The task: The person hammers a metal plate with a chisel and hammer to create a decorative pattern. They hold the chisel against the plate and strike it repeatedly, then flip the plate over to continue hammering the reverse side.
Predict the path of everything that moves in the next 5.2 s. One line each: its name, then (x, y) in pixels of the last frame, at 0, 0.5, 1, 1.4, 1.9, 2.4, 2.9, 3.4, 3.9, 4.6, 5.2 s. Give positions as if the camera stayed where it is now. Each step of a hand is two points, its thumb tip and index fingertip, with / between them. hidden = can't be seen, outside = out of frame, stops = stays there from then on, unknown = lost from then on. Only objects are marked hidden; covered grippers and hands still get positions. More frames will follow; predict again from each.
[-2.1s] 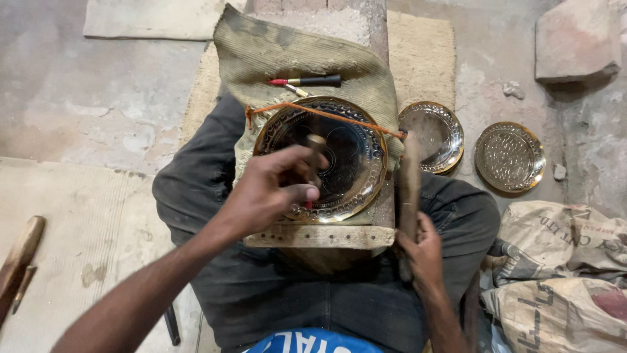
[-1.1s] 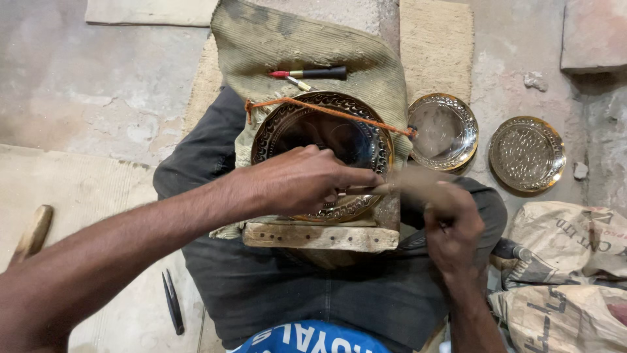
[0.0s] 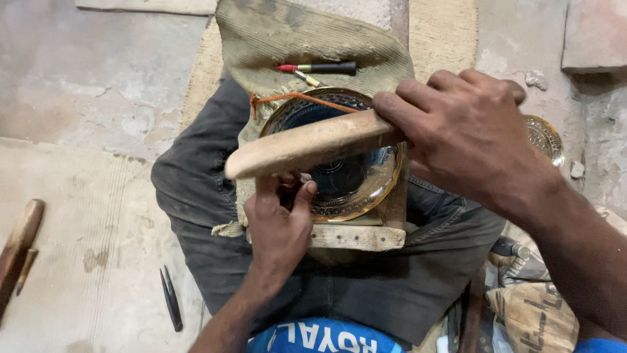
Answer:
red-tipped chisel with wooden handle: (297, 175) (297, 170) (305, 167) (307, 168) (300, 174) (329, 167) (366, 178) (364, 180) (348, 163) (374, 181) (381, 195)
flat wooden mallet stick: (353, 134) (321, 91) (333, 112) (334, 101) (327, 102) (381, 85) (440, 170) (441, 173) (465, 132) (450, 174) (522, 199)
left hand: (310, 183)/(289, 162) (310, 184)/(286, 150) (312, 187)/(295, 147) (316, 188)/(301, 158) (319, 183)/(296, 167) (325, 184)/(326, 144) (332, 185)/(379, 161) (337, 188)/(379, 169) (323, 185)/(356, 146) (346, 182)/(389, 172) (355, 180)/(407, 184)
right hand: (401, 130)/(389, 101) (394, 114)/(376, 86) (400, 120)/(386, 89) (399, 128)/(383, 91) (401, 103)/(383, 74) (438, 116)/(432, 84) (458, 185)/(464, 165) (442, 175)/(463, 162) (461, 165)/(454, 140) (431, 207)/(451, 191) (445, 201)/(473, 194)

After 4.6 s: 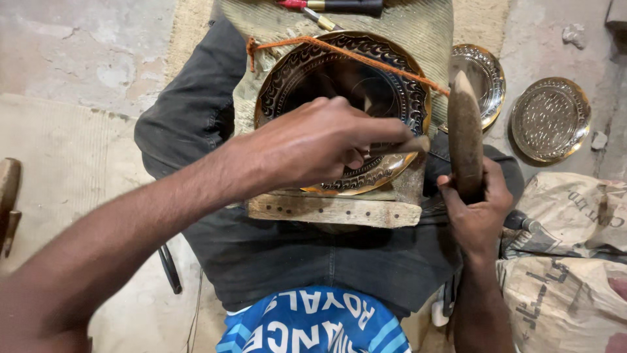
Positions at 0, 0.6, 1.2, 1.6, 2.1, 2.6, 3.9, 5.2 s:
red-tipped chisel with wooden handle: (387, 149) (394, 166) (379, 139) (332, 124) (303, 141) (318, 133) (386, 126) (315, 128)
flat wooden mallet stick: (466, 142) (546, 174) (519, 107) (414, 67) (355, 93) (368, 88) (481, 124) (364, 91)
left hand: (356, 149)/(405, 139) (367, 148)/(425, 155) (336, 145)/(398, 122) (323, 144)/(329, 107) (326, 146)/(296, 127) (322, 151)/(305, 115) (350, 129)/(407, 114) (331, 128)/(314, 100)
right hand: (441, 177)/(464, 161) (459, 172)/(492, 166) (463, 149)/(486, 131) (476, 96)/(482, 56) (446, 93)/(434, 59) (453, 83)/(435, 51) (461, 158)/(493, 149) (462, 92)/(465, 68)

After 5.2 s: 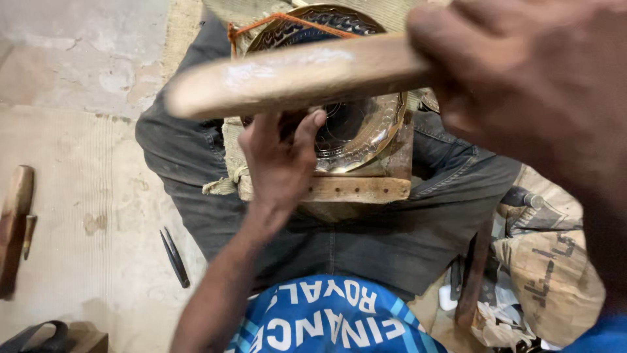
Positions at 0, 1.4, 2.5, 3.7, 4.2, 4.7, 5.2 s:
red-tipped chisel with wooden handle: (302, 112) (373, 113) (292, 104) (372, 114) (375, 141) (299, 102) (340, 97)
flat wooden mallet stick: (343, 69) (451, 108) (346, 54) (464, 120) (435, 146) (393, 28) (475, 20)
left hand: (318, 111)/(298, 83) (332, 107)/(396, 104) (313, 116)/(286, 89) (332, 121)/(392, 102) (339, 122)/(392, 123) (315, 122)/(289, 78) (319, 119)/(338, 65)
right hand: (438, 60)/(437, 35) (437, 133)/(457, 128) (435, 59)/(439, 33) (442, 144)/(469, 123) (430, 160)/(451, 143) (452, 43)/(452, 13) (483, 58)/(477, 35)

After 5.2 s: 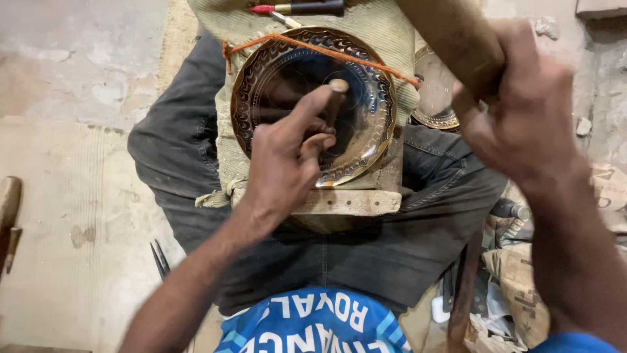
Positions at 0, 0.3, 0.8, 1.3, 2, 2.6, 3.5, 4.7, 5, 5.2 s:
red-tipped chisel with wooden handle: (332, 112) (355, 133) (371, 174) (339, 111) (336, 112) (315, 113) (302, 117) (356, 118) (322, 116) (317, 121)
flat wooden mallet stick: (460, 41) (433, 119) (444, 198) (458, 127) (415, 62) (380, 43) (339, 21) (446, 157) (431, 88) (400, 65)
left hand: (312, 132)/(331, 82) (340, 132)/(385, 113) (355, 160)/(384, 170) (319, 130)/(354, 93) (318, 134)/(340, 85) (310, 138)/(314, 86) (312, 140)/(292, 94) (341, 135)/(389, 108) (319, 137)/(319, 89) (314, 140)/(308, 96)
right hand: (469, 77)/(463, 55) (452, 141)/(479, 129) (429, 170)/(456, 163) (450, 148)/(474, 135) (483, 78)/(476, 51) (446, 62)/(440, 32) (427, 57)/(412, 25) (433, 178)/(458, 165) (485, 103)/(482, 82) (460, 58)/(457, 38)

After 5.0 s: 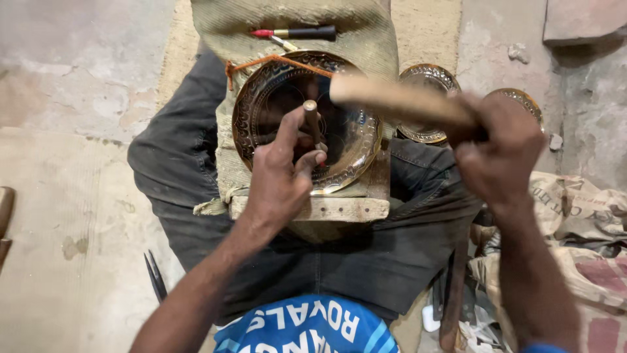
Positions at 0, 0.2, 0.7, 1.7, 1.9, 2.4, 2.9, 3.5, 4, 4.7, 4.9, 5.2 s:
red-tipped chisel with wooden handle: (315, 130) (311, 135) (299, 141) (265, 99) (346, 106) (377, 159) (336, 121) (309, 128) (374, 158) (375, 167) (375, 170) (373, 173)
flat wooden mallet stick: (416, 106) (387, 85) (382, 76) (432, 54) (438, 107) (500, 182) (442, 99) (374, 57) (447, 179) (428, 179) (459, 214) (429, 199)
left hand: (313, 149)/(313, 105) (309, 153)/(302, 111) (319, 155)/(290, 126) (295, 122)/(263, 82) (343, 133)/(371, 98) (353, 156)/(400, 154) (333, 132)/(363, 98) (326, 140)/(309, 116) (356, 149)/(385, 159) (346, 157)/(387, 162) (351, 154)/(393, 169) (352, 156)/(392, 170)
right hand: (465, 119)/(461, 101) (441, 79)/(438, 62) (442, 61)/(435, 40) (470, 88)/(481, 65) (434, 150)/(449, 126) (444, 182)/(465, 179) (491, 106)/(493, 82) (462, 66)/(467, 37) (458, 170)/(471, 161) (409, 201)/(437, 188) (416, 205)/(450, 194) (410, 204)/(447, 191)

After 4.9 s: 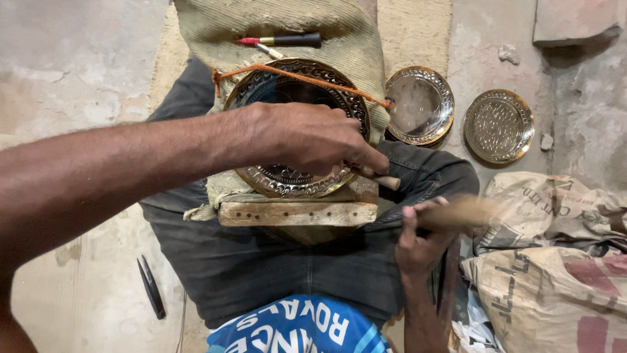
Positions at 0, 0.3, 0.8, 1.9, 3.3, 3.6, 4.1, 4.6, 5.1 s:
red-tipped chisel with wooden handle: (365, 173) (364, 176) (352, 148) (310, 128) (362, 176) (357, 184) (367, 167) (368, 159) (329, 114)
flat wooden mallet stick: (451, 215) (421, 201) (489, 153) (337, 88) (433, 210) (406, 222) (422, 205) (433, 193) (456, 86)
left hand: (342, 157)/(384, 171) (342, 159)/(383, 173) (325, 144)/(364, 145) (318, 142)/(305, 105) (341, 162)/(376, 171) (338, 176)/(371, 184) (347, 157)/(379, 169) (344, 144)/(383, 157) (306, 124)/(343, 94)
right hand: (408, 207)/(442, 196) (403, 205)/(439, 192) (426, 180)/(438, 167) (404, 86)/(416, 70) (393, 223)/(417, 215) (383, 235)/(409, 225) (391, 221)/(415, 217) (404, 198)/(426, 196) (436, 131)/(451, 116)

